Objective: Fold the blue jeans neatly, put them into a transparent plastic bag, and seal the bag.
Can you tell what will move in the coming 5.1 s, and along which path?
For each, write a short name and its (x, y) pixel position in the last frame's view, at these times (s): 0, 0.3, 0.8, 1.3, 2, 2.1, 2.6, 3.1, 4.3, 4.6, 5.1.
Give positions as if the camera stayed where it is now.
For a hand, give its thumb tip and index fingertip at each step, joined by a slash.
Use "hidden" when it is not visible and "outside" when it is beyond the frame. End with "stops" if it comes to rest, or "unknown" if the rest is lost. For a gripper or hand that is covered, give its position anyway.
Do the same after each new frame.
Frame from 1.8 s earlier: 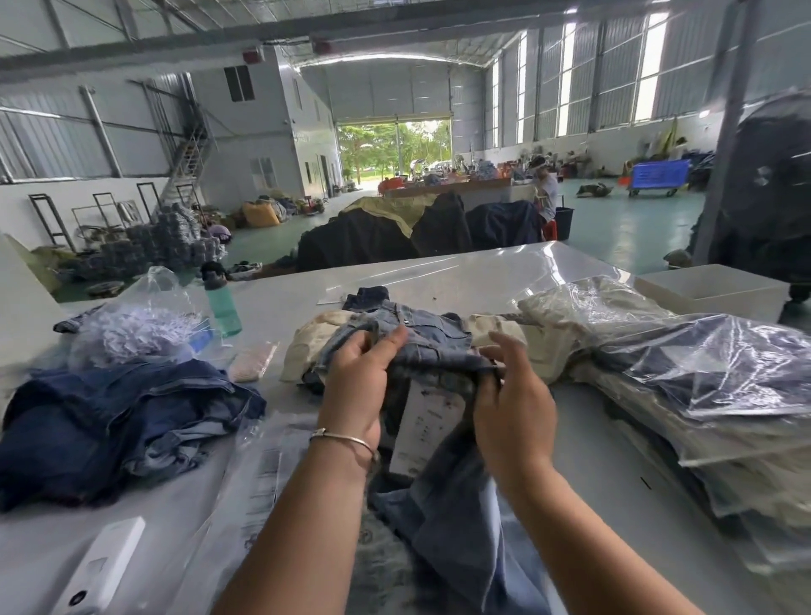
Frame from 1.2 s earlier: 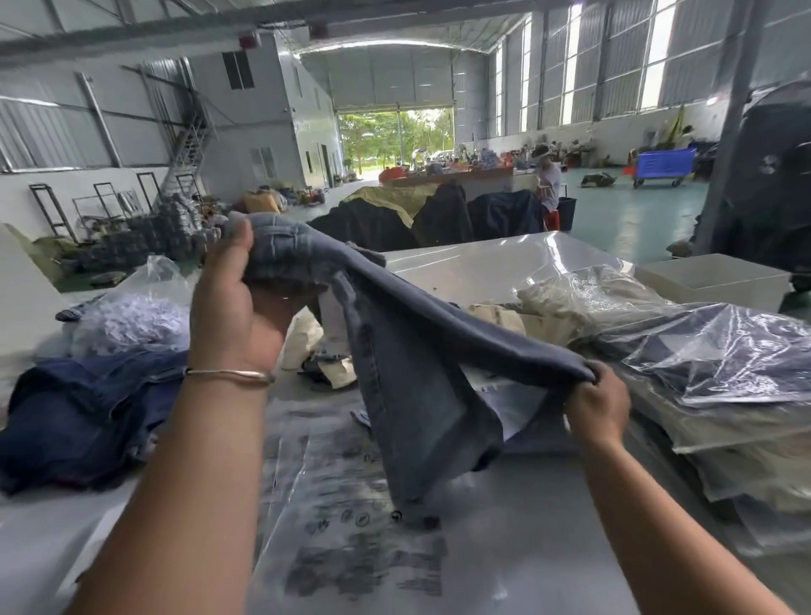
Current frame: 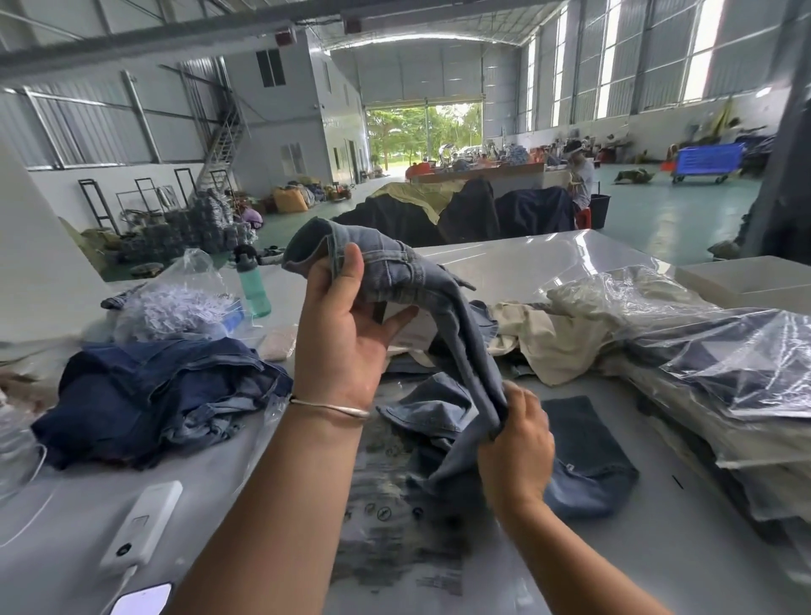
blue jeans with leopard-print pocket flap: (469, 374) (488, 361) (475, 419) (480, 505) (453, 507) (449, 495) (445, 519) (447, 511) (431, 523) (457, 510) (476, 513)
left hand: (360, 250)/(367, 240) (332, 274)/(345, 260) (269, 399)/(280, 390) (252, 522)/(273, 514) (263, 553)/(219, 532) (243, 531)/(193, 497) (238, 567)/(205, 565) (251, 500)/(221, 514) (354, 516)/(359, 499) (530, 571)/(517, 530) (540, 533)/(553, 514)
right hand: (489, 428)/(500, 389) (581, 423)/(571, 414) (544, 418)/(523, 403) (523, 547)/(500, 525) (472, 595)/(448, 543) (457, 545)/(443, 517) outside/(434, 602) (437, 580)/(427, 565) outside/(478, 580) (607, 602)/(602, 545) (647, 520)/(639, 454)

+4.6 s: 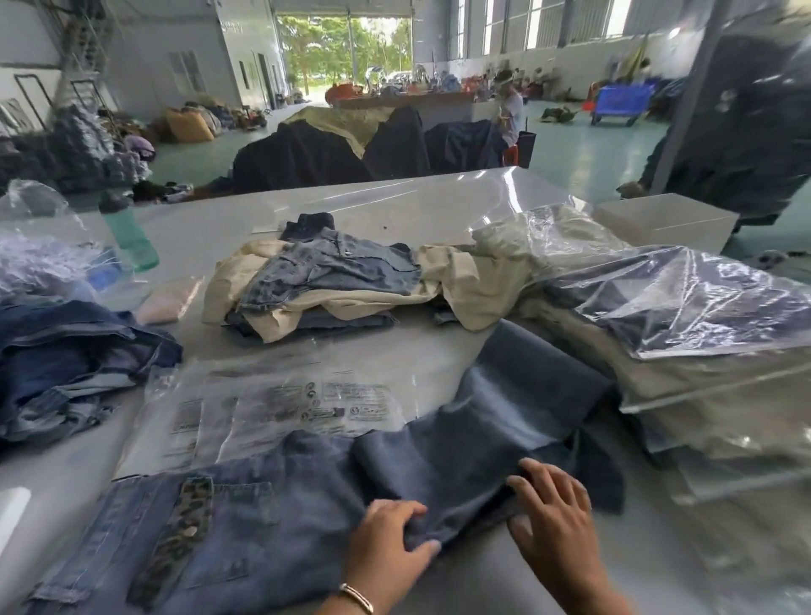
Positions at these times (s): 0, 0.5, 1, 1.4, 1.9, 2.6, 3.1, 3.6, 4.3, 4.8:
blue jeans with leopard-print pocket flap: (367, 482) (387, 485) (392, 481) (378, 477) (409, 497) (412, 510) (418, 491) (421, 491) (438, 489) (467, 502)
left hand: (443, 537)/(430, 495) (454, 493)/(468, 472) (343, 507)/(363, 468) (435, 474)/(429, 443) (367, 497)/(399, 471) (601, 501)/(586, 458) (547, 440)/(553, 444) (497, 421)/(512, 422) (560, 477)/(573, 485) (661, 564)/(656, 550)
right hand: (517, 548)/(514, 496) (556, 463)/(552, 400) (519, 443)/(529, 415) (553, 357)/(539, 353) (563, 486)/(542, 471) (593, 460)/(624, 453) (616, 481)/(601, 434) (623, 492)/(627, 485) (681, 566)/(679, 559) (682, 585)/(699, 584)

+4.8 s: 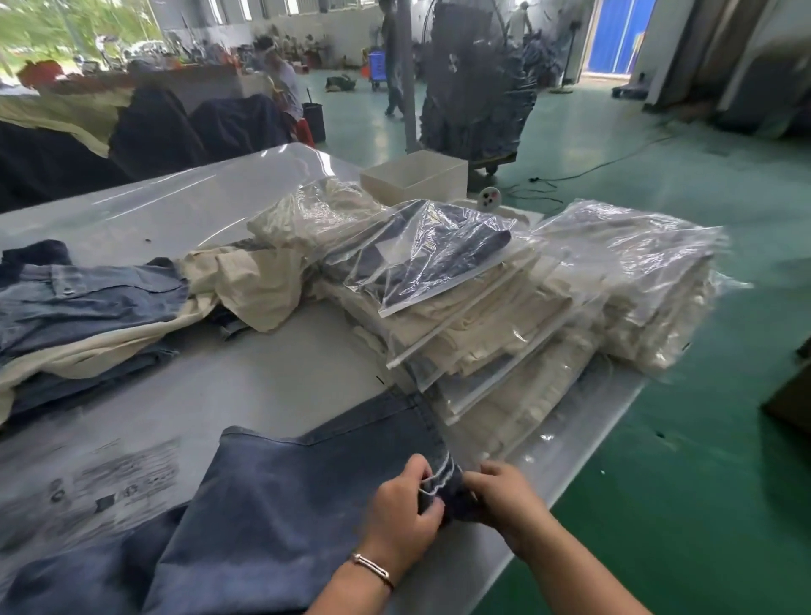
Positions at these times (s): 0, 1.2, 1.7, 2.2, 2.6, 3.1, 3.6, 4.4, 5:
blue jeans with leopard-print pocket flap: (253, 533) (258, 520) (279, 492) (366, 475) (352, 476) (352, 480) (304, 407) (374, 391) (173, 530)
left hand: (435, 488)/(426, 481) (459, 504)/(464, 490) (407, 450)/(400, 407) (415, 406)/(404, 384) (381, 394)/(374, 392) (403, 396)/(391, 393) (291, 228)/(291, 213) (302, 213)/(311, 208) (54, 473)/(49, 446)
right hand: (456, 494)/(465, 487) (456, 475)/(452, 483) (465, 519)/(451, 497) (454, 506)/(440, 484) (459, 497)/(456, 490) (455, 497)/(456, 490) (464, 293)/(459, 295) (429, 251)/(442, 263) outside/(141, 583)

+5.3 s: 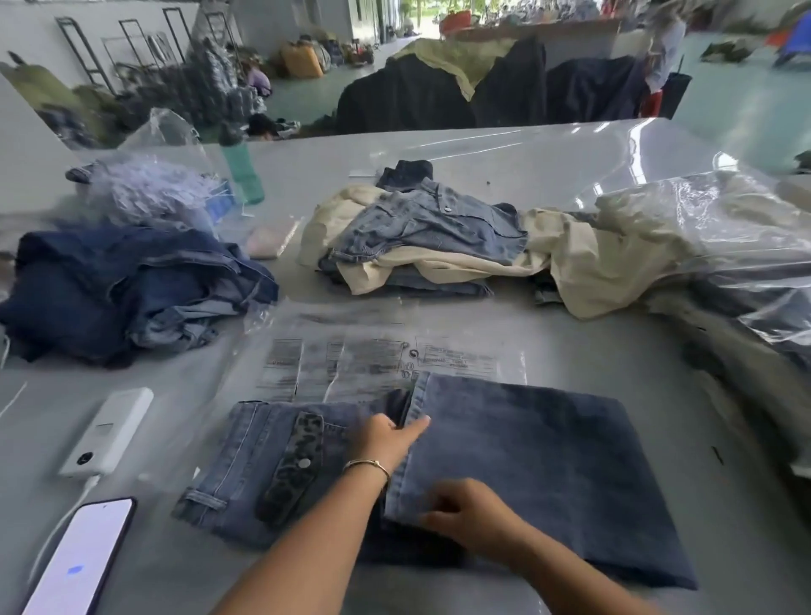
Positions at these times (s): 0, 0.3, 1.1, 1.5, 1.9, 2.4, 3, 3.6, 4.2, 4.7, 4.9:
blue jeans with leopard-print pocket flap: (450, 463) (440, 471) (447, 482) (433, 486) (429, 481) (443, 482) (532, 486) (543, 491) (549, 505) (561, 510) (556, 518)
left hand: (426, 420)/(401, 444) (421, 428)/(405, 442) (398, 472)/(371, 456) (246, 505)/(215, 515) (236, 488)/(225, 509) (296, 426)/(291, 438) (616, 550)/(604, 490) (482, 457)/(443, 442) (483, 504)/(450, 492) (482, 530)/(452, 497) (477, 525)/(451, 495)
right hand: (419, 517)/(445, 521) (611, 463)/(657, 465) (606, 472)/(617, 478) (610, 502)/(622, 496) (603, 498)/(615, 509) (602, 492)/(617, 495) (616, 466)/(617, 474) (629, 492)/(637, 460) (547, 433)/(553, 373) (559, 439)/(550, 425) (550, 561)/(555, 468)

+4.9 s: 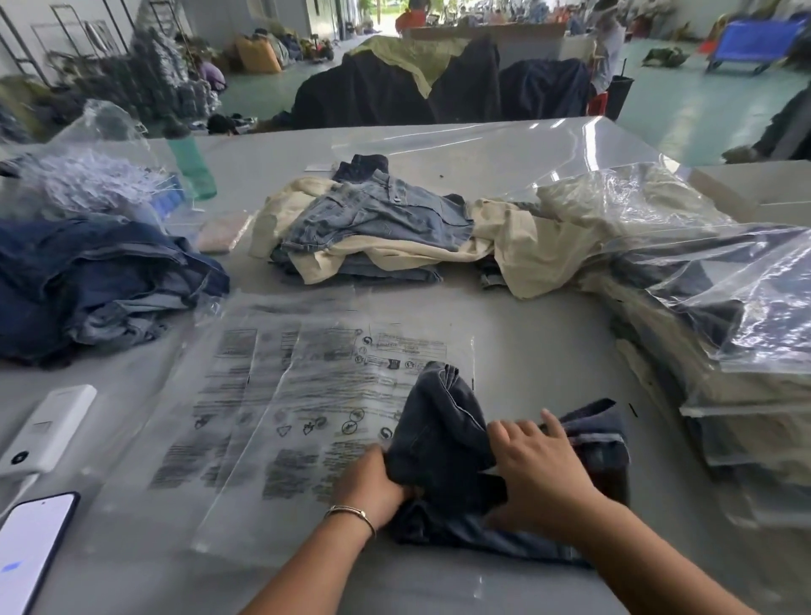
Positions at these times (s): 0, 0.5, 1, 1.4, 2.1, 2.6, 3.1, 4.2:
blue jeans with leopard-print pocket flap: (488, 472) (492, 481) (505, 431) (570, 406) (611, 433) (588, 446) (512, 467) (490, 460)
transparent plastic zip bag: (336, 425) (336, 425) (333, 438) (361, 422) (384, 409) (393, 412) (371, 412) (359, 421)
left hand: (419, 487)/(396, 462) (374, 514)/(357, 512) (323, 608)/(330, 569) (376, 472)/(383, 476) (434, 472)/(432, 483) (435, 478)/(424, 475) (421, 405)/(414, 442) (389, 403)/(384, 413)
right hand: (479, 507)/(486, 428) (485, 508)/(483, 428) (496, 453)/(510, 425) (547, 406)/(567, 383) (582, 455)/(596, 418) (562, 472)/(576, 434) (493, 484)/(510, 457) (489, 458)/(493, 437)

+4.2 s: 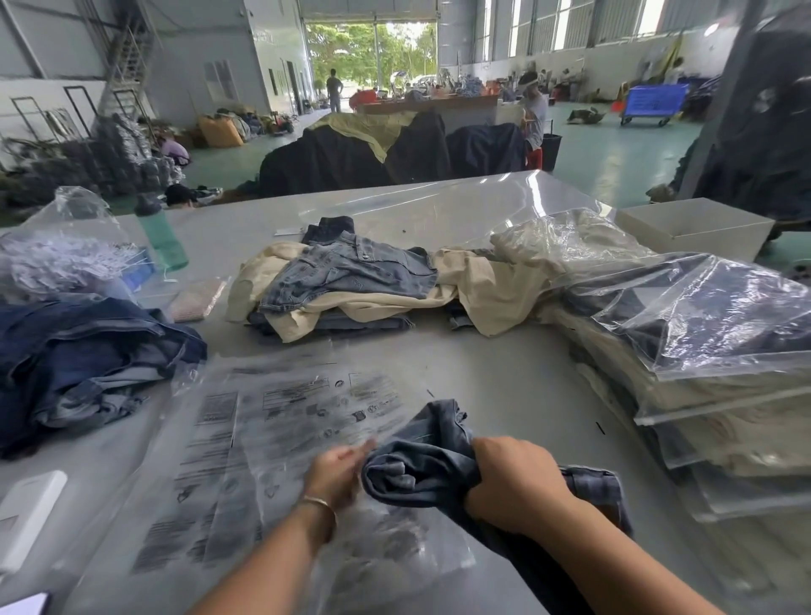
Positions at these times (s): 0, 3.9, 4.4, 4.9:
blue jeans with leopard-print pocket flap: (475, 488) hidden hidden (433, 468)
transparent plastic zip bag: (348, 469) hidden (434, 468) (439, 496)

